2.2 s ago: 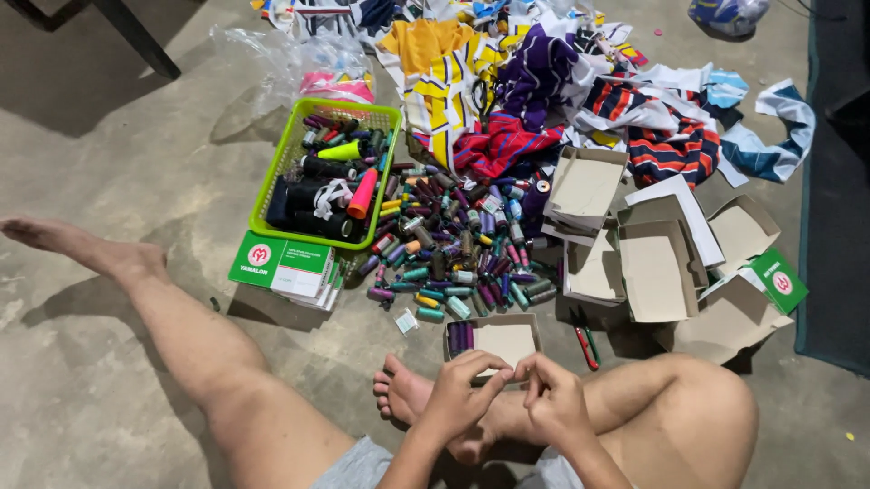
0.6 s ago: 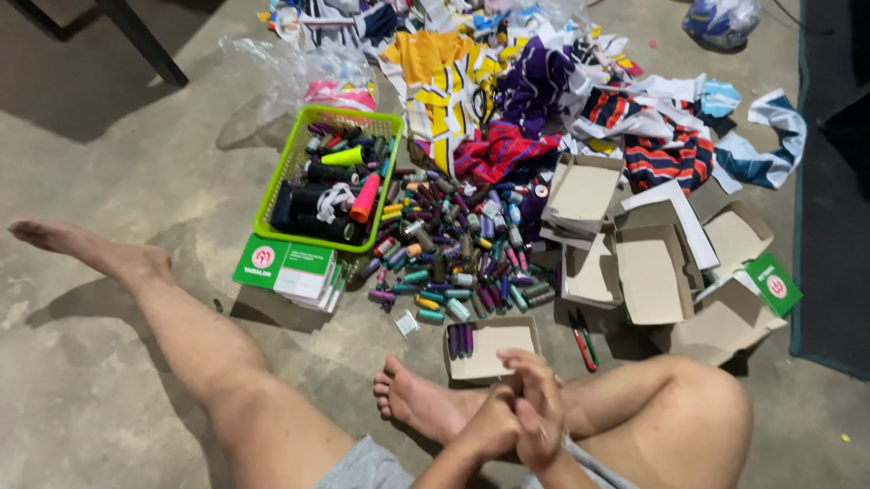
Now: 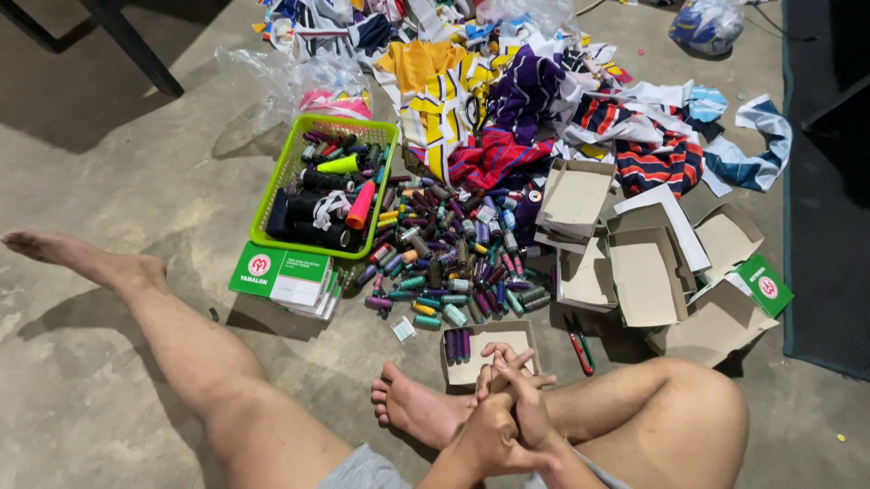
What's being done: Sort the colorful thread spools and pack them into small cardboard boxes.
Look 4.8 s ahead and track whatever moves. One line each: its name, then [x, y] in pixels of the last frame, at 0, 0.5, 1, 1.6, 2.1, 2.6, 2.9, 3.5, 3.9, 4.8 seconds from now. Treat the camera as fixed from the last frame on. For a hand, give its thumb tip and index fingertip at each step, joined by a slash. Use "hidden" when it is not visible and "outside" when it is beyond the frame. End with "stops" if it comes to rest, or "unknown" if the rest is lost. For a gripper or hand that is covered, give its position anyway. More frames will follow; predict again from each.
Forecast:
left hand: [558, 472]/[546, 382] [548, 439]/[536, 360] [539, 456]/[502, 345] [472, 392]/[473, 383] [461, 365]/[460, 366] [445, 347]/[438, 349] [447, 343]/[440, 342] [469, 342]/[434, 329] [463, 343]/[426, 325] [456, 324]/[438, 309]
right hand: [492, 361]/[484, 351] [472, 390]/[498, 324] [480, 389]/[477, 357] [537, 415]/[532, 391] [512, 331]/[506, 317] [526, 357]/[535, 336] [525, 359]/[530, 340] [525, 353]/[527, 332] [524, 354]/[532, 329] [528, 344]/[528, 330]

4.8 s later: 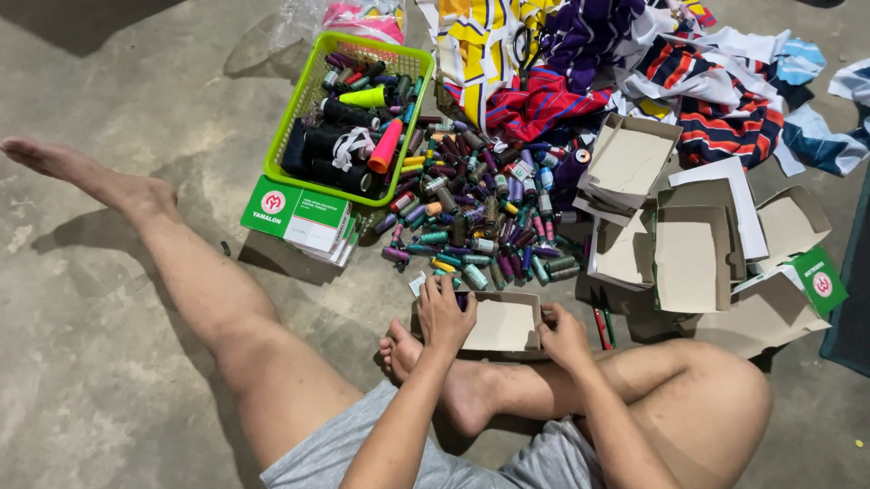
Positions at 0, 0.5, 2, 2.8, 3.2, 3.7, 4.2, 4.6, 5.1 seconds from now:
left hand: [469, 297]/[453, 280] [475, 301]/[457, 275] [437, 257]/[440, 250] [497, 284]/[495, 271] [497, 290]/[498, 265] [432, 229]/[428, 217] [381, 204]/[376, 181] [403, 207]/[396, 194] [427, 219]/[423, 210]
right hand: [541, 323]/[542, 308] [539, 321]/[540, 308] [498, 300]/[498, 292] [519, 298]/[517, 282] [520, 297]/[519, 283] [527, 298]/[527, 288] [529, 297]/[526, 291] stops

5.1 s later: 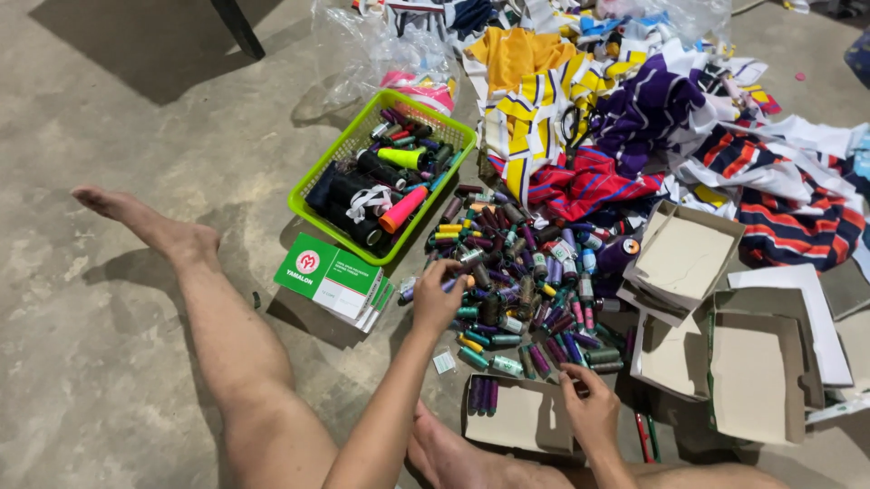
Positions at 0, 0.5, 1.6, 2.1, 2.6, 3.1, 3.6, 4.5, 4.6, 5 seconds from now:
purple thread spool: [451, 283] [530, 355] [513, 387] [502, 378] [501, 374] [506, 386] stops
left hand: [465, 278]/[462, 269] [511, 358]/[506, 358] [474, 367]/[478, 363] [481, 371]/[474, 352] [481, 370]/[474, 349] [481, 372]/[474, 349] [471, 376]/[471, 349] [511, 383]/[527, 381] [515, 387]/[532, 386] [501, 358]/[507, 355]
right hand: [563, 376]/[559, 369] [555, 382]/[550, 363] [531, 368]/[536, 347] [507, 395]/[515, 380] [508, 388]/[509, 364] [519, 385]/[522, 361] [566, 386]/[573, 374] [550, 351]/[556, 352] [549, 353]/[556, 354] [557, 354]/[560, 350]

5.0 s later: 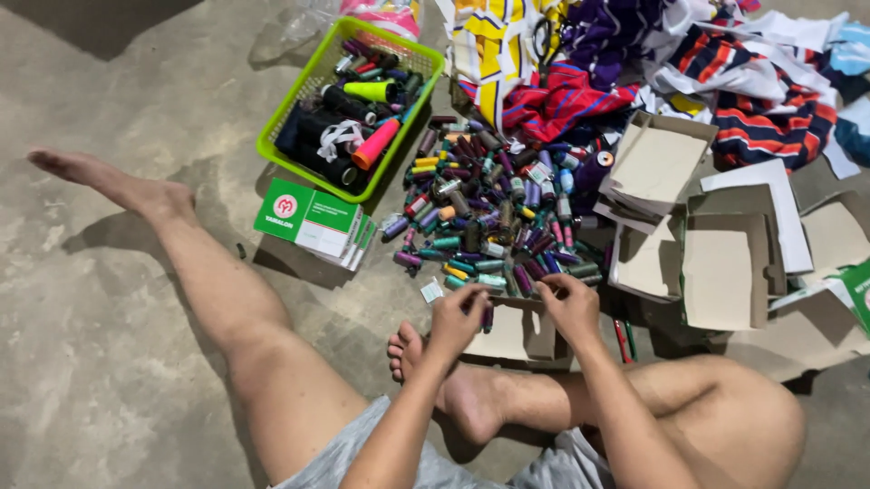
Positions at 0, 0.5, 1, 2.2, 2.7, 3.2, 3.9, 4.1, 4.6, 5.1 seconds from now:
maroon thread spool with teal ends: hidden hidden [436, 222] [504, 334] [493, 323] [493, 318] [497, 322] [509, 332] [537, 341] [542, 352]
left hand: [484, 292]/[490, 288] [413, 185]/[416, 172] [443, 217]/[444, 204] [501, 340]/[502, 338] [485, 333]/[478, 322] [470, 329]/[471, 321] [482, 328]/[477, 322] [493, 339]/[492, 331] [521, 357]/[516, 350] [526, 360]/[523, 356]
right hand: [540, 285]/[543, 281] [554, 280]/[553, 284] [540, 284]/[540, 280] [519, 341]/[516, 329] [510, 347]/[505, 343] [518, 328]/[514, 294] [499, 394]/[502, 399] [510, 436]/[504, 417] [558, 372]/[566, 316] [564, 362]/[565, 326]

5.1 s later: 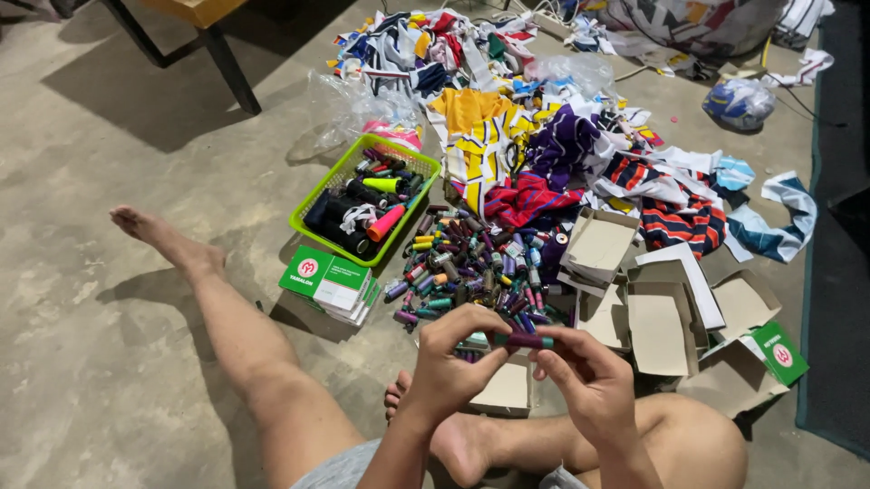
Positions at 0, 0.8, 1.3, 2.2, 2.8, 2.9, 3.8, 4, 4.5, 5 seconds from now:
maroon thread spool with teal ends: [525, 341] [532, 340] [535, 322] [540, 330] [541, 334] [540, 334] [514, 321] stops
red and green thread snips: hidden hidden hidden hidden hidden hidden hidden [599, 376] [573, 344] [553, 358]
left hand: [513, 340]/[510, 331] [539, 360]/[527, 321] [535, 337]/[539, 335] [533, 343]/[532, 310] [526, 341]/[524, 313] [528, 345]/[526, 316] [515, 341]/[515, 315] [520, 345]/[519, 316] [517, 345]/[517, 314] [515, 353]/[518, 315]
right hand: [543, 356]/[542, 330] [556, 344]/[547, 332] [539, 348]/[552, 332] [553, 343]/[554, 324] [557, 343]/[552, 328] [555, 343]/[550, 329] [595, 375]/[610, 374] [590, 387]/[604, 378] [574, 357]/[568, 360] [558, 338]/[557, 381]

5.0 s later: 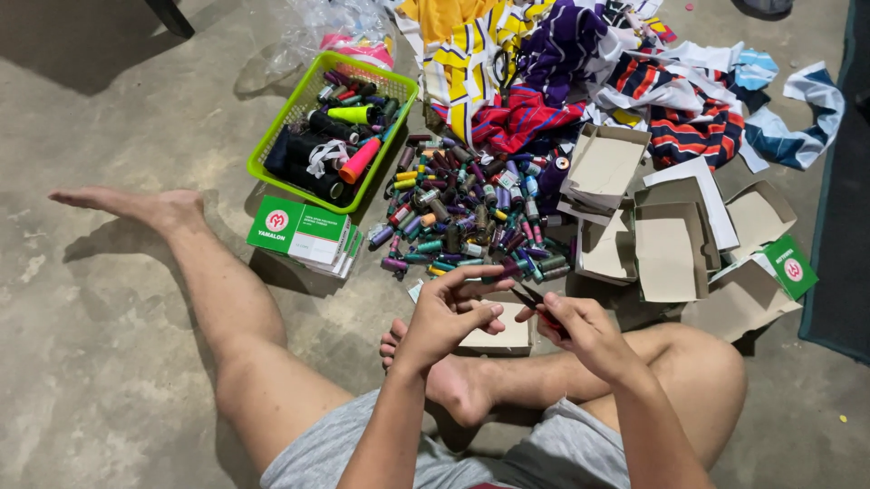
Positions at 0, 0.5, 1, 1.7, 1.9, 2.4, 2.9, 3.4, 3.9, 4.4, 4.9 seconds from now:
maroon thread spool with teal ends: [498, 277] [512, 286] [512, 285] [535, 308] [558, 290] [523, 300] [498, 315] [491, 304] [475, 305] stops
red and green thread snips: [541, 310] [534, 318] [553, 335] [568, 317] [572, 313] [580, 305] stops
left hand: [500, 309]/[502, 267] [513, 325]/[516, 277] [509, 330]/[513, 276] [518, 341]/[528, 305] [493, 292]/[500, 276] [484, 280]/[488, 269] [481, 322]/[479, 300] [444, 306]/[441, 299] [444, 308]/[444, 296] [450, 310]/[442, 291] [467, 321]/[441, 283]
right hand: [546, 289]/[546, 334] [538, 303]/[536, 332] [551, 314]/[544, 334] [544, 305]/[535, 298] [571, 291]/[561, 287] [535, 303]/[535, 295] [502, 299]/[500, 296] [500, 299]/[507, 295] [483, 312]/[482, 303] [479, 316]/[482, 295] [475, 316]/[477, 295]

